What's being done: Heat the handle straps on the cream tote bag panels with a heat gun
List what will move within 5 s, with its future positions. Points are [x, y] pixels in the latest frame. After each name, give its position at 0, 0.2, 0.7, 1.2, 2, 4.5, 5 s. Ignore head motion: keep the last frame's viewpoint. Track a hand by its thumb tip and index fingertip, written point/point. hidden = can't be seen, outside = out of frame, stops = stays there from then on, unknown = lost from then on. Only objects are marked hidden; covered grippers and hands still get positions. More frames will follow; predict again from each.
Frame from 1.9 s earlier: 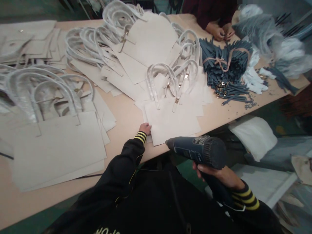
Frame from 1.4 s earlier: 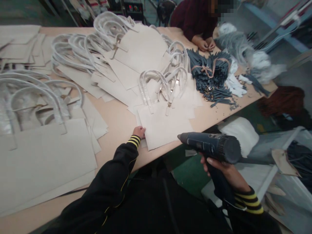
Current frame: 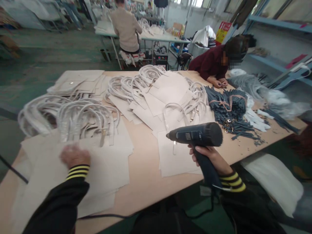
dark blue heat gun: [197, 135] [181, 126] [217, 138] [205, 145] [230, 132] hidden hidden
cream tote panel with buckle strap: [179, 156] [179, 156] [185, 154] [177, 167] [180, 163] [93, 154] [93, 154]
right hand: [197, 148]/[192, 147] [177, 135]/[176, 138] [211, 149]/[207, 149] [202, 157]/[197, 156] [224, 141]/[221, 144] unknown

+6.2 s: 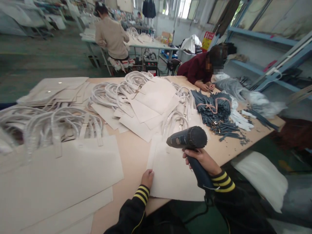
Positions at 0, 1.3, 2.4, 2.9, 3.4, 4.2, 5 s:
dark blue heat gun: [188, 139] [235, 188] [259, 219] [221, 174] [189, 135] [211, 138] [226, 133]
cream tote panel with buckle strap: [176, 172] [175, 169] [169, 165] [125, 152] [80, 170] stops
cream tote panel with buckle strap: hidden hidden hidden [173, 163] [173, 163] [182, 164] [178, 165]
left hand: [153, 172]/[154, 173] [154, 166]/[154, 167] [158, 158]/[156, 160] [93, 136]/[90, 138] [141, 161]/[138, 161] [160, 170]/[157, 168] [158, 167]/[157, 169]
right hand: [186, 151]/[185, 151] [231, 206]/[227, 212] outside unknown

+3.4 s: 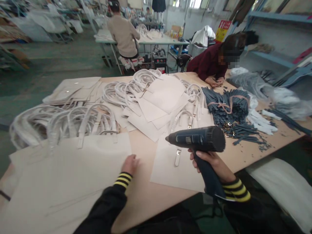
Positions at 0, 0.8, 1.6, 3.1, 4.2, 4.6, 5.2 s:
dark blue heat gun: [199, 140] [225, 145] [242, 139] [237, 197] [280, 178] hidden hidden
cream tote panel with buckle strap: [178, 166] [189, 167] [182, 167] [187, 163] [87, 165] stops
cream tote panel with buckle strap: hidden hidden hidden hidden [194, 136] [194, 136] [203, 160]
left hand: [147, 161]/[145, 161] [166, 171]/[163, 169] [164, 168]/[163, 170] [166, 168]/[166, 170] unknown
right hand: [197, 154]/[192, 152] [221, 157]/[215, 157] [238, 147]/[235, 151] [239, 219]/[230, 218] [281, 192]/[259, 184] unknown

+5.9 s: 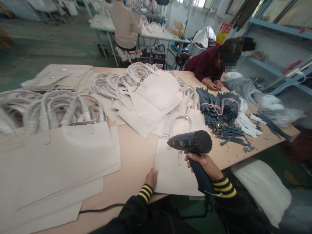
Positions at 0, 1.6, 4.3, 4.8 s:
dark blue heat gun: [191, 142] [250, 183] hidden [201, 144]
cream tote panel with buckle strap: [179, 169] hidden [84, 153] [84, 153]
cream tote panel with buckle strap: hidden [202, 130] [181, 164] [179, 170]
right hand: [188, 154]/[186, 154] [244, 199]/[238, 195] unknown

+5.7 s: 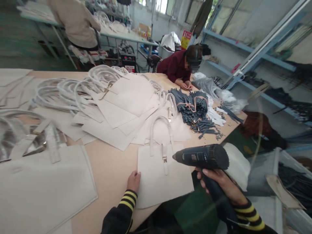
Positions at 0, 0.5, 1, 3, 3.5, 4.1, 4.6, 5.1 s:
dark blue heat gun: [203, 157] [203, 143] [225, 171] hidden hidden [201, 158] [154, 146] [169, 145]
cream tote panel with buckle strap: [163, 175] [155, 176] [159, 168] outside stops
cream tote panel with buckle strap: [131, 96] [131, 96] [131, 96] [131, 96] [127, 92] [159, 169] [152, 176] [156, 174]
left hand: [139, 172]/[139, 173] [131, 170]/[131, 172] [133, 174]/[133, 176] unknown
right hand: [201, 169]/[197, 169] [202, 154]/[199, 156] [224, 187]/[219, 187] unknown

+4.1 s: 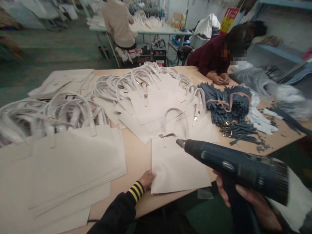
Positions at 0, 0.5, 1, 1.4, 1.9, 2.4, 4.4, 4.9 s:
dark blue heat gun: [234, 169] [177, 142] [194, 145] [206, 142] [223, 141] [252, 175] hidden hidden
cream tote panel with buckle strap: [179, 166] [172, 170] [176, 170] [179, 167] [183, 168] [185, 171] [21, 151] [21, 151]
left hand: [159, 174]/[160, 176] [158, 177]/[160, 179] [157, 177]/[158, 180] [156, 176]/[153, 180] [156, 175]/[154, 178] [154, 173]/[155, 172] [113, 127]/[114, 126] [143, 117]/[144, 118]
right hand: [234, 183]/[217, 174] [176, 156]/[173, 155] [190, 157]/[189, 156] [204, 154]/[202, 155] [218, 153]/[215, 155] [246, 191]/[240, 188] unknown

